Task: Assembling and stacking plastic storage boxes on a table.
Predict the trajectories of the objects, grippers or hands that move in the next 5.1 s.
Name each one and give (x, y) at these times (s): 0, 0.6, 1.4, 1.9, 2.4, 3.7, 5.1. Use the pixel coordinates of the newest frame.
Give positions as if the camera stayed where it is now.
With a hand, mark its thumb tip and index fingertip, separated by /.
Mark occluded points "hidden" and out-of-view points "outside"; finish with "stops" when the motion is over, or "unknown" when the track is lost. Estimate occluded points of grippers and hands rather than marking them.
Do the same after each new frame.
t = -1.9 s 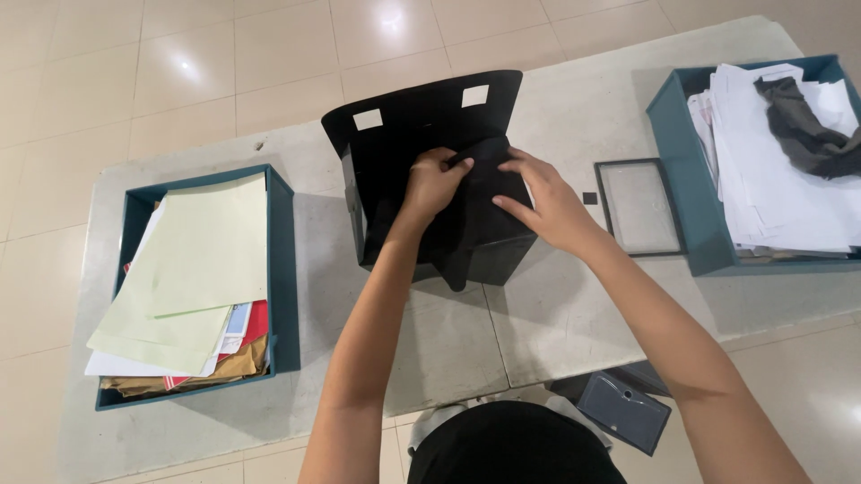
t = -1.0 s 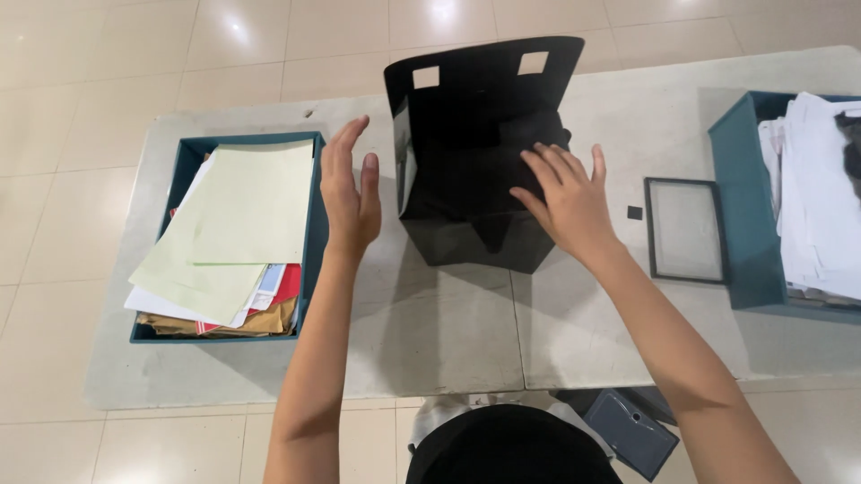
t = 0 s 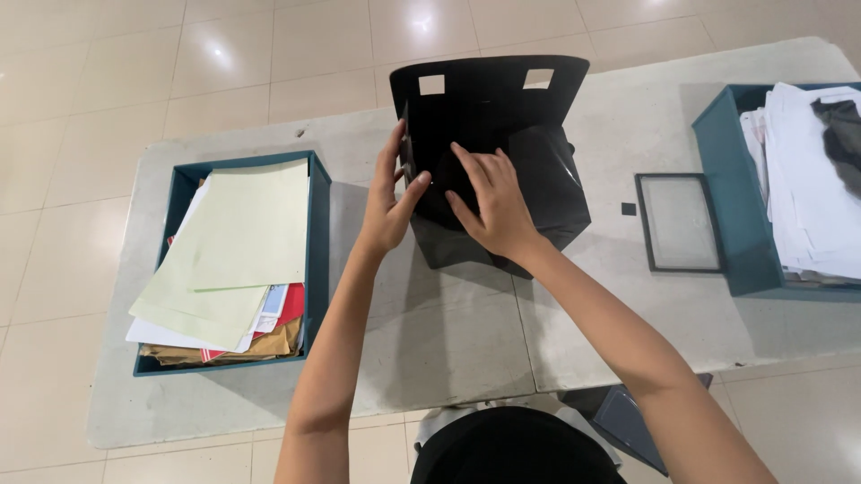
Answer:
left hand: (426, 177)/(399, 124) (431, 171)/(423, 135) (431, 149)/(426, 126) (437, 152)/(441, 140) (435, 147)/(439, 140) (465, 235)/(424, 140) (428, 182)/(409, 145)
right hand: (449, 195)/(457, 146) (457, 193)/(471, 176) (442, 206)/(452, 172) (442, 211)/(452, 180) (443, 211)/(455, 185) (516, 172)/(547, 125) (563, 151)/(589, 110)

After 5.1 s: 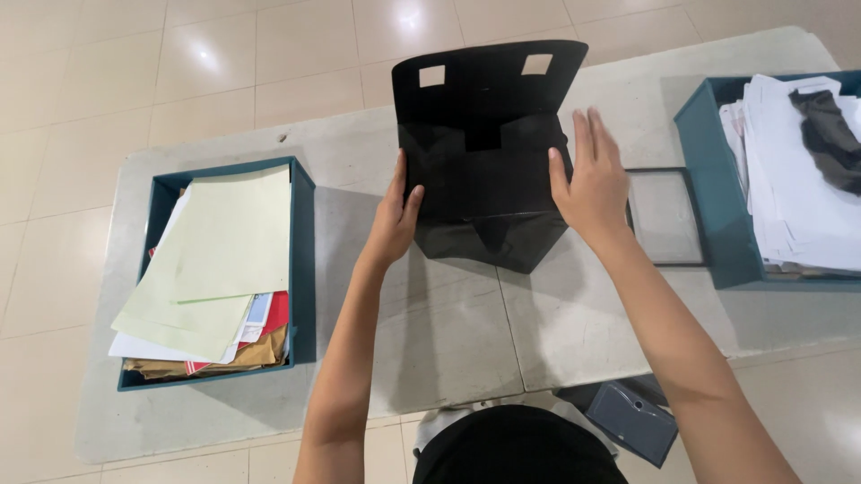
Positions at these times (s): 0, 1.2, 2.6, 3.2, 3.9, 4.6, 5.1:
black plastic folding storage box: (486, 161) (493, 180) stops
left hand: (419, 187)/(398, 149) (411, 178)/(406, 165) (445, 181)/(439, 182) (447, 176)/(431, 179) (439, 176)/(431, 175) (418, 178)/(420, 164) (431, 158)/(424, 127)
right hand: (554, 153)/(578, 112) (453, 180)/(443, 153) (458, 169)/(450, 153) (458, 168)/(448, 155) (458, 169)/(449, 161) (454, 176)/(449, 166) (453, 164)/(446, 156)

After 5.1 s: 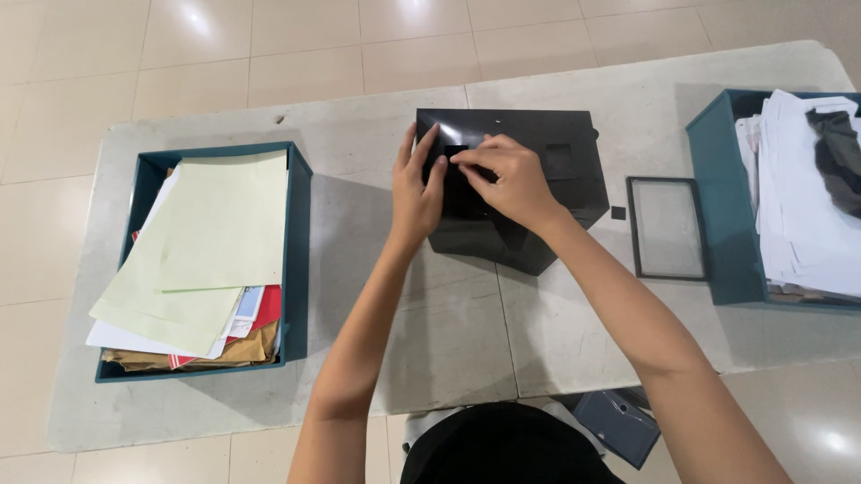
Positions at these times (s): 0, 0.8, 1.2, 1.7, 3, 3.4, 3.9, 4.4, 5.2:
black plastic folding storage box: (510, 186) (507, 178) (461, 184) (466, 183) (465, 179) stops
left hand: (440, 159)/(434, 126) (443, 163)/(437, 121) (459, 164)/(440, 122) (513, 188)/(513, 149) (508, 173)/(503, 155) (510, 175)/(505, 157) (509, 175)/(506, 157) stops
right hand: (464, 168)/(457, 159) (565, 153)/(578, 129) (527, 190)/(559, 145) (520, 200)/(545, 181) (530, 184)/(542, 169) (540, 182)/(541, 171) (524, 192)/(536, 176) (525, 180)/(550, 150) (518, 164)/(561, 147)

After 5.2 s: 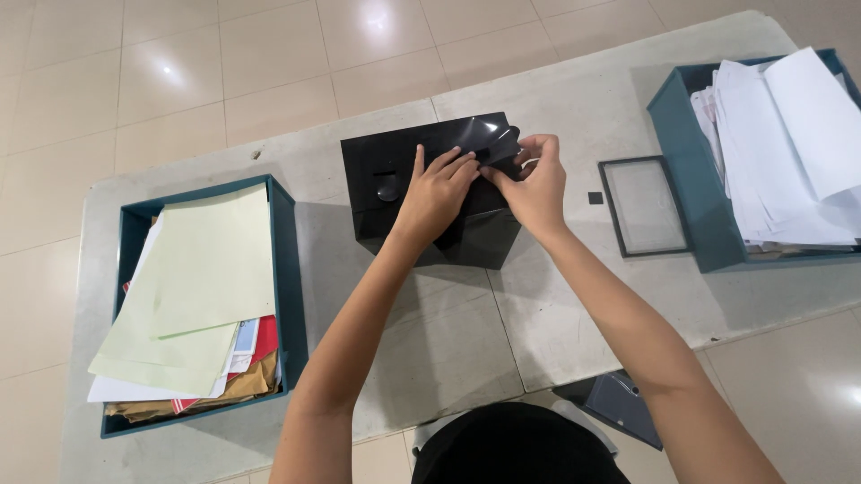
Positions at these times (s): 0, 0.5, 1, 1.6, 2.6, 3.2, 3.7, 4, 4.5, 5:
black plastic folding storage box: (432, 187) (428, 184) (427, 181) (429, 179) (436, 177) (445, 184) (440, 97) (465, 123) (482, 227) (457, 212)
left hand: (471, 179)/(472, 166) (469, 178)/(470, 160) (471, 173)/(463, 165) (476, 168)/(468, 167) (393, 177)/(359, 141) (374, 199)/(363, 162) (369, 214)/(341, 169) (394, 254)/(406, 232) (379, 258)/(394, 245) (374, 263)/(387, 243)
right hand: (484, 169)/(524, 147) (484, 168)/(519, 139) (485, 167)/(514, 133) (500, 171)/(514, 137) (495, 176)/(512, 155) (525, 188)/(517, 147) (559, 196)/(559, 184) (544, 204)/(533, 189) (530, 262)/(531, 237) (548, 168)/(511, 172)

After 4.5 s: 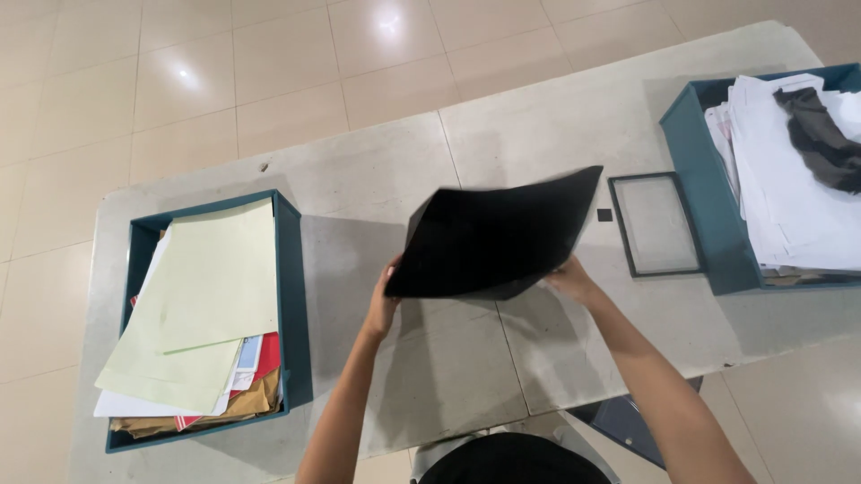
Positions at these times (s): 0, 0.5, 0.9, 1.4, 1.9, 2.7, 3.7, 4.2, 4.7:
black plastic folding storage box: (491, 238) (465, 223) (454, 253) (459, 224) (451, 222) (456, 194) (479, 220) (483, 242) (462, 230)
left hand: (387, 269)/(402, 255) (382, 273)/(396, 253) (388, 249)/(384, 230) (434, 286)/(383, 253) (441, 250)/(374, 235) (435, 250)/(407, 233) (392, 205)/(408, 201) (368, 208)/(392, 198) (349, 218)/(371, 222)
right hand: (539, 274)/(540, 248) (557, 181)/(520, 183) (502, 212)/(473, 214) (544, 202)/(529, 195) (527, 283)/(530, 197) (518, 225)/(526, 226) (513, 268)/(537, 223) (525, 262)/(538, 233) (523, 252)/(537, 252)

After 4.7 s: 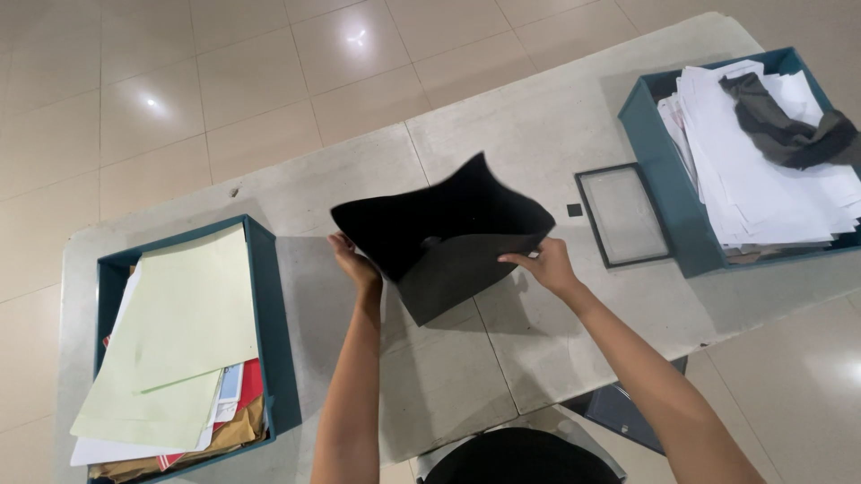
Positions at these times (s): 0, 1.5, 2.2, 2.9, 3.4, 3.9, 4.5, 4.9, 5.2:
black plastic folding storage box: (444, 239) (428, 214) (498, 212) (508, 217) (514, 224) (503, 231) (501, 227) (508, 223) (514, 225)
clear lid with black frame: (623, 215) (623, 215) (623, 215) (614, 215) (678, 156) (556, 177) (512, 202) (535, 190) (533, 200)
left hand: (330, 238)/(352, 239) (404, 272)/(355, 241) (441, 244)/(400, 214) (442, 252)/(396, 234) (450, 229)/(435, 214) (440, 239)/(436, 221) (428, 201)/(426, 194) (419, 202)/(419, 191) (427, 205)/(431, 198)
right hand: (506, 256)/(520, 255) (477, 265)/(507, 202) (593, 241)/(606, 207) (593, 267)/(608, 263) (765, 151)/(767, 143) (638, 75)/(622, 91) (538, 114)/(531, 129) (563, 108)/(552, 121) (551, 109)/(548, 125)

